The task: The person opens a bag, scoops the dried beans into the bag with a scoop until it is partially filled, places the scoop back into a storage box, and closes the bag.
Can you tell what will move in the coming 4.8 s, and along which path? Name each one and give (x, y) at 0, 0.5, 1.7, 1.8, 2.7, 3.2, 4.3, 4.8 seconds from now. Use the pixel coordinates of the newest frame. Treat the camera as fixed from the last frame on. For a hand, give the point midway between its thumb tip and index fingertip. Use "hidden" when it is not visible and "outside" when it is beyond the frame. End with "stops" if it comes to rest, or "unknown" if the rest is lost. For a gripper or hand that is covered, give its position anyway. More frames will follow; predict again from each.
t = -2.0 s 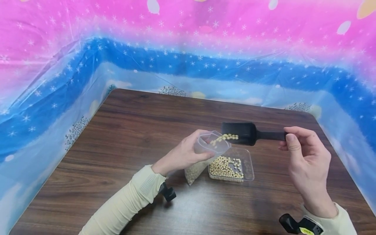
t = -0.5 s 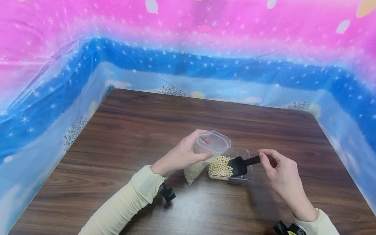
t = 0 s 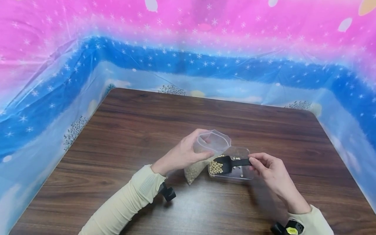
black plastic scoop: (228, 164) (234, 160) (251, 131) (251, 131) (248, 133) (253, 157) (228, 160) (239, 154)
right hand: (242, 156) (249, 154) (275, 131) (274, 130) (277, 132) (256, 147) (243, 153) (251, 150)

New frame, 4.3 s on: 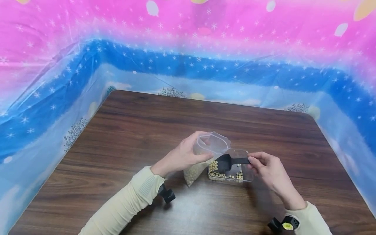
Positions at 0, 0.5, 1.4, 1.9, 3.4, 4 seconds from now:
black plastic scoop: (227, 162) (238, 156) (259, 137) (248, 137) (243, 167) (228, 166)
right hand: (242, 155) (251, 152) (277, 138) (273, 136) (250, 152) (244, 158)

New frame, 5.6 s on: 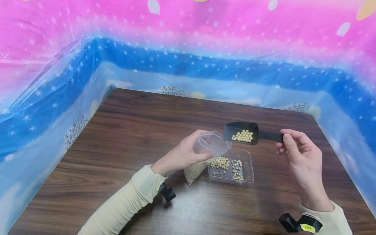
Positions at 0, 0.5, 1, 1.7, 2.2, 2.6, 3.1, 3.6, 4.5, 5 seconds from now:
black plastic scoop: (253, 133) (243, 137) (262, 143) (247, 158) (228, 160) (234, 156) (254, 143) (259, 132) (252, 144) (234, 160)
left hand: (209, 144) (209, 144) (208, 144) (209, 144) (208, 144) (209, 145) (209, 144) (209, 144) (209, 145) (204, 126)
right hand: (274, 134) (269, 137) (279, 138) (255, 146) (243, 152) (248, 152) (268, 144) (277, 135) (273, 139) (250, 154)

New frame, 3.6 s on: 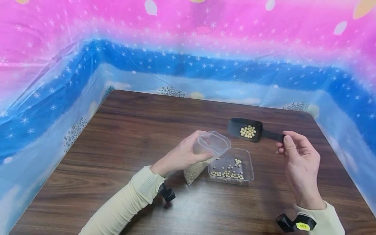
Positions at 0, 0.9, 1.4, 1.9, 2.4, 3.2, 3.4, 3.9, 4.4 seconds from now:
clear zip bag of beans: (202, 160) (202, 160) (201, 156) (197, 156) (182, 146) (178, 152) (178, 153) (181, 155) (182, 154)
black plastic scoop: (257, 132) (251, 143) (233, 160) (248, 161) stops
left hand: (208, 144) (207, 145) (202, 126) (199, 132) (166, 128) (166, 144) (164, 144) (165, 144) (173, 142)
right hand: (276, 134) (272, 138) (249, 153) (206, 156) (200, 136) (193, 139) (194, 139) (197, 144) (189, 142)

